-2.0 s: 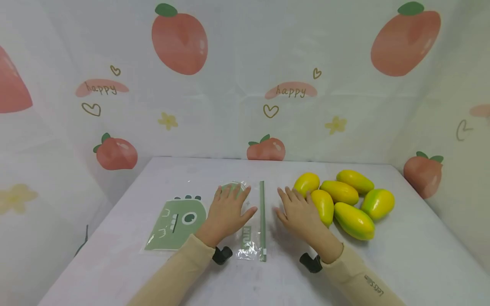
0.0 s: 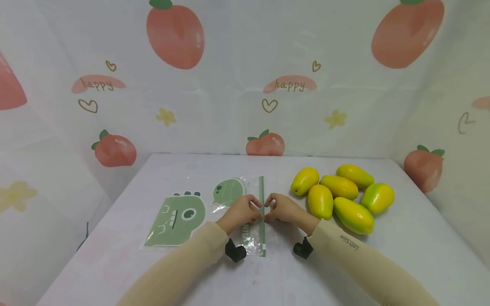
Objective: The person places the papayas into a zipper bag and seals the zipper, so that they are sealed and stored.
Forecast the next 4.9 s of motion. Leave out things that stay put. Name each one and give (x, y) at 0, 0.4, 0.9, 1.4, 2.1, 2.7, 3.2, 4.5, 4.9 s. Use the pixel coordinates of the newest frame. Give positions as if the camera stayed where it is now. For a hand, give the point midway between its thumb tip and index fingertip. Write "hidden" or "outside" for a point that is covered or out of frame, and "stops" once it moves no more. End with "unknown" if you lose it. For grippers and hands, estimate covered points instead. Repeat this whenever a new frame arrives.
clear zipper bag with green dinosaur print: (208, 213) (208, 214) (208, 213) (209, 212) (213, 209) (223, 201) stops
left hand: (259, 214) (260, 212) (259, 211) (258, 208) (249, 198) (232, 182) (235, 179) (242, 186) (238, 188)
right hand: (263, 214) (264, 215) (264, 214) (263, 213) (264, 206) (271, 201) (268, 195) (265, 198) (265, 199)

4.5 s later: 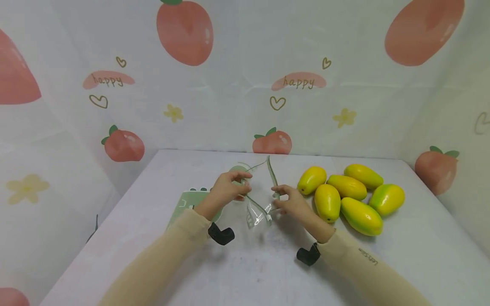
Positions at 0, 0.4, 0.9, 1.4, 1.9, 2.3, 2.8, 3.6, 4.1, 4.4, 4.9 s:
left hand: (249, 184) (244, 186) (245, 174) (252, 182) (255, 185) stops
right hand: (272, 197) (271, 197) (275, 197) (270, 195) (267, 194) (266, 193) (266, 191) (280, 178) (305, 164) (327, 158) (358, 170)

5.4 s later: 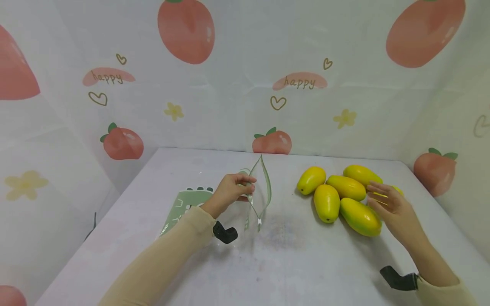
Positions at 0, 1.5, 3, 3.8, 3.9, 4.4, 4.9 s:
yellow-green papaya: (361, 217) (360, 218) (365, 213) (351, 205) (348, 204) (335, 203) (320, 208)
right hand: (369, 193) (357, 218) (364, 212) (349, 204) (346, 203) (337, 206) (320, 208)

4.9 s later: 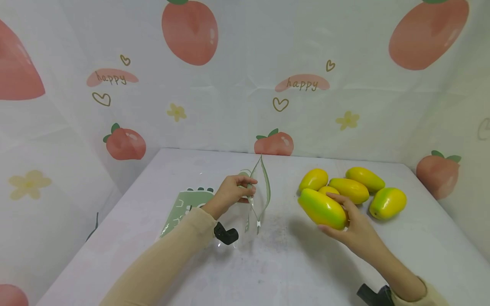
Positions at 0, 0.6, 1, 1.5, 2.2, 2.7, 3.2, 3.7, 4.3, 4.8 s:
yellow-green papaya: (322, 209) (311, 208) (303, 205) (296, 202) (284, 196) (278, 192) (275, 192) (274, 191) (267, 196) (263, 198)
right hand: (322, 210) (313, 212) (306, 207) (299, 204) (288, 196) (281, 191) (279, 189) (278, 187) (277, 191) (275, 193)

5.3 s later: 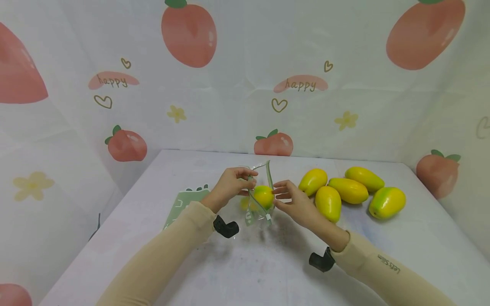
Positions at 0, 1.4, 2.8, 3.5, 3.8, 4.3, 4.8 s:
yellow papaya: (328, 204) (328, 204) (328, 204) (327, 205) (326, 205) (320, 206) (316, 206)
right hand: (272, 195) (275, 197) (332, 185) (332, 196) (328, 197) (322, 202) (318, 206)

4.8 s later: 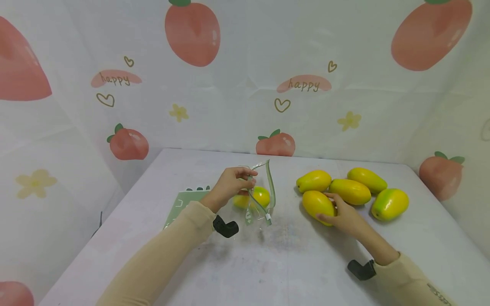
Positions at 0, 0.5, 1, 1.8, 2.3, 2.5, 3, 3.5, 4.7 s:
yellow papaya: (318, 207) (318, 209) (317, 203) (307, 194) (295, 199) (291, 200) (284, 201) (279, 198) (270, 197)
right hand: (320, 207) (318, 208) (317, 202) (308, 193) (295, 198) (292, 200) (286, 202) (282, 198) (280, 194)

